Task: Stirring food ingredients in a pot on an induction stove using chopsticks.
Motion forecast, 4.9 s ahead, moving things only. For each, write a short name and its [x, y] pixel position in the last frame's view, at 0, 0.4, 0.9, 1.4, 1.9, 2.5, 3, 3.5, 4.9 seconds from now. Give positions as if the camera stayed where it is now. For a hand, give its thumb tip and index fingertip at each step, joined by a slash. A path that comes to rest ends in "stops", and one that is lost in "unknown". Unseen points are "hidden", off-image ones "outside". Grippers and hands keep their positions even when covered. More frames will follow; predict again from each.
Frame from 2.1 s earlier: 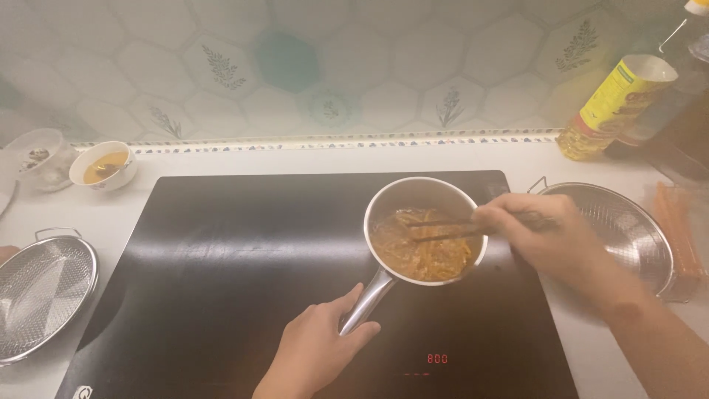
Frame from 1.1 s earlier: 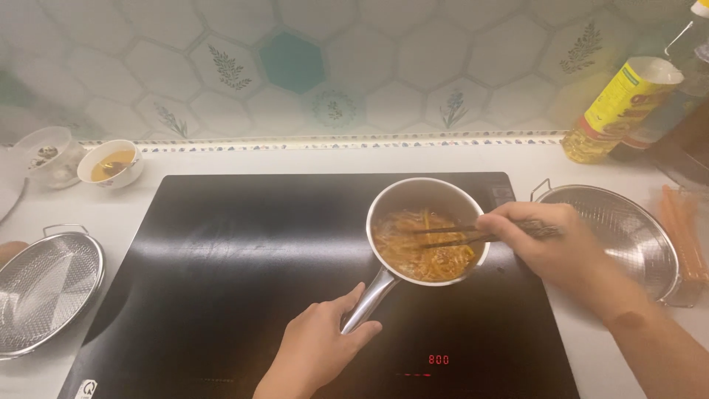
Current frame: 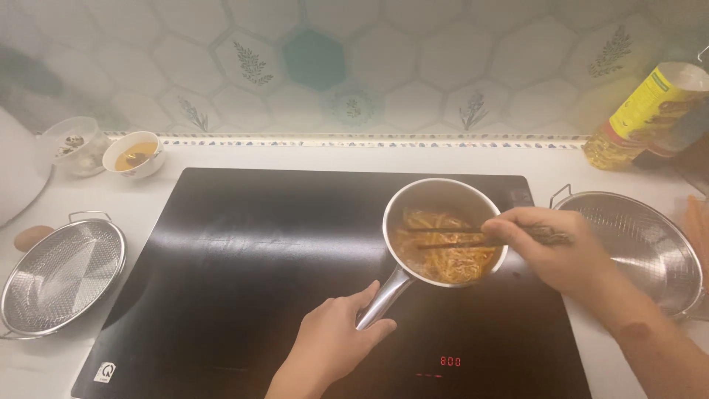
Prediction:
pair of dark chopsticks: [487, 236] [507, 233] [490, 244] [537, 214] [518, 230] [513, 232] [509, 238] [518, 230] [476, 230]
right hand: [495, 229]/[487, 228] [512, 224]/[505, 222] [500, 231]/[494, 234] [509, 226]/[502, 233] [532, 210]/[519, 216] [527, 216]/[514, 221] [517, 225]/[507, 230] [528, 220]/[518, 218] [479, 222]/[472, 229]

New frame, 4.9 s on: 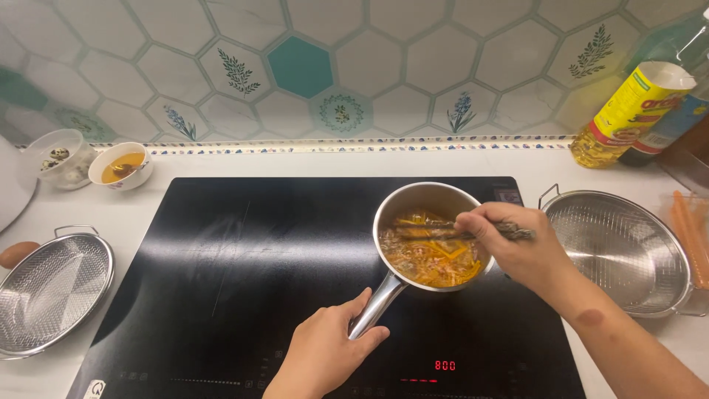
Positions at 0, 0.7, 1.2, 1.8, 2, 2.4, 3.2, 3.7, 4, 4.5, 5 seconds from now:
pair of dark chopsticks: [463, 231] [489, 247] [502, 247] [545, 253] [543, 252] [539, 252] [526, 261] [533, 248] [473, 242] [497, 232] [483, 234]
right hand: [465, 222]/[460, 230] [486, 229]/[479, 241] [511, 231]/[503, 236] [574, 239]/[555, 244] [563, 238]/[545, 245] [556, 241]/[541, 245] [523, 254]/[525, 251] [542, 234]/[536, 232] [480, 236]/[475, 233] [507, 219]/[499, 220] [493, 224]/[486, 226]

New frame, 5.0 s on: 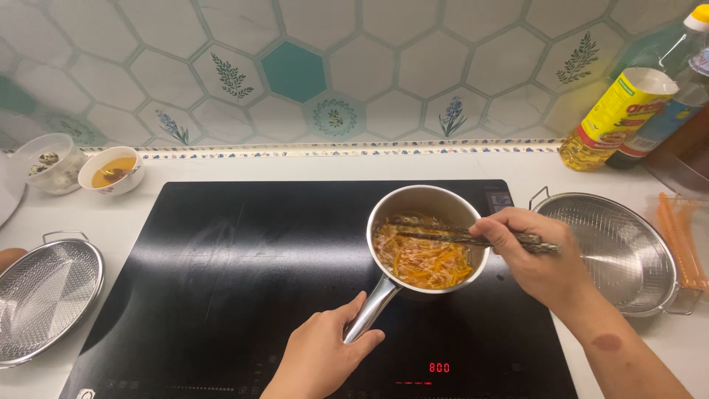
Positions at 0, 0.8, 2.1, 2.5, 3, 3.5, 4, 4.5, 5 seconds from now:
pair of dark chopsticks: [474, 237] [494, 237] [523, 237] [517, 244] [513, 246] [501, 245] [501, 249] [458, 235] [461, 260]
right hand: [484, 227]/[477, 230] [499, 220]/[494, 229] [513, 219]/[531, 224] [516, 218]/[515, 230] [514, 224]/[512, 234] [496, 231]/[499, 235] [501, 231]/[502, 234] [462, 229]/[459, 224] [464, 248]/[458, 245]

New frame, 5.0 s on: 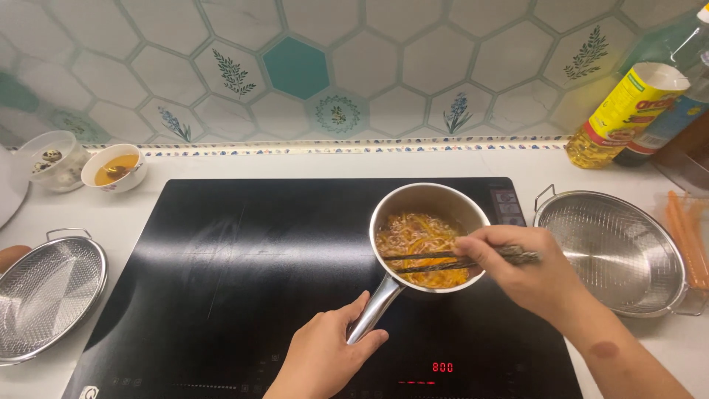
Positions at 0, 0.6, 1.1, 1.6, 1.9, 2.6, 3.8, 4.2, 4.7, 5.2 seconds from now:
pair of dark chopsticks: [464, 259] [477, 247] [473, 261] [473, 233] [483, 232] [469, 234] [524, 224] [488, 237] [487, 235] [501, 243]
right hand: [468, 247]/[462, 244] [478, 237]/[476, 239] [480, 247]/[476, 248] [474, 223]/[470, 225] [490, 213]/[483, 221] [474, 220]/[470, 220] [526, 200]/[518, 211] [489, 225]/[487, 228] [474, 221]/[482, 225] [486, 222]/[497, 237]

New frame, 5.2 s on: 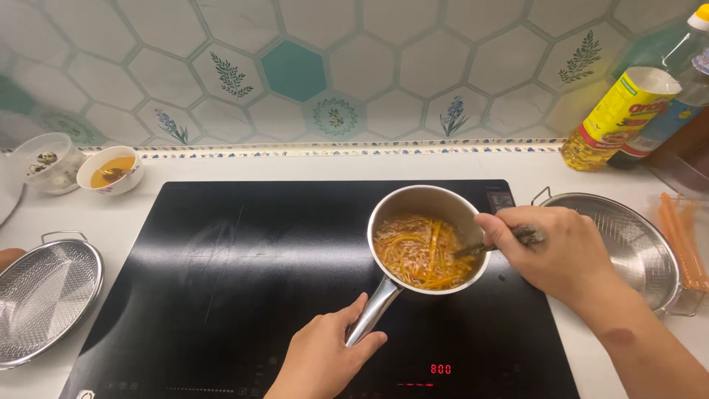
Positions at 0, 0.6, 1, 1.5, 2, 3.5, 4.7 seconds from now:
pair of dark chopsticks: [497, 243] [488, 239] [472, 260] [491, 224] [495, 216] [485, 237] [505, 235]
right hand: [483, 223]/[493, 237] [483, 234]/[486, 229] [469, 256]/[469, 248] [497, 212]/[488, 213] [512, 193]/[496, 207] [495, 221]/[485, 230] [510, 210]/[502, 222]

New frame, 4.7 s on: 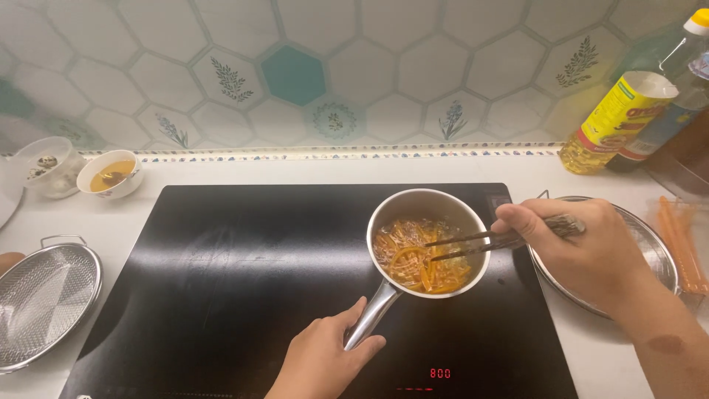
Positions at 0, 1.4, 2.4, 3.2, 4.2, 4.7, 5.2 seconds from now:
pair of dark chopsticks: [503, 237] [474, 252] [491, 247] [502, 242] [460, 256] [479, 236] [484, 225]
right hand: [508, 213]/[501, 225] [484, 243]/[476, 247] [498, 230]/[493, 238] [511, 217]/[502, 227] [475, 245]/[466, 251] [485, 227]/[478, 231] [484, 219]/[478, 218]

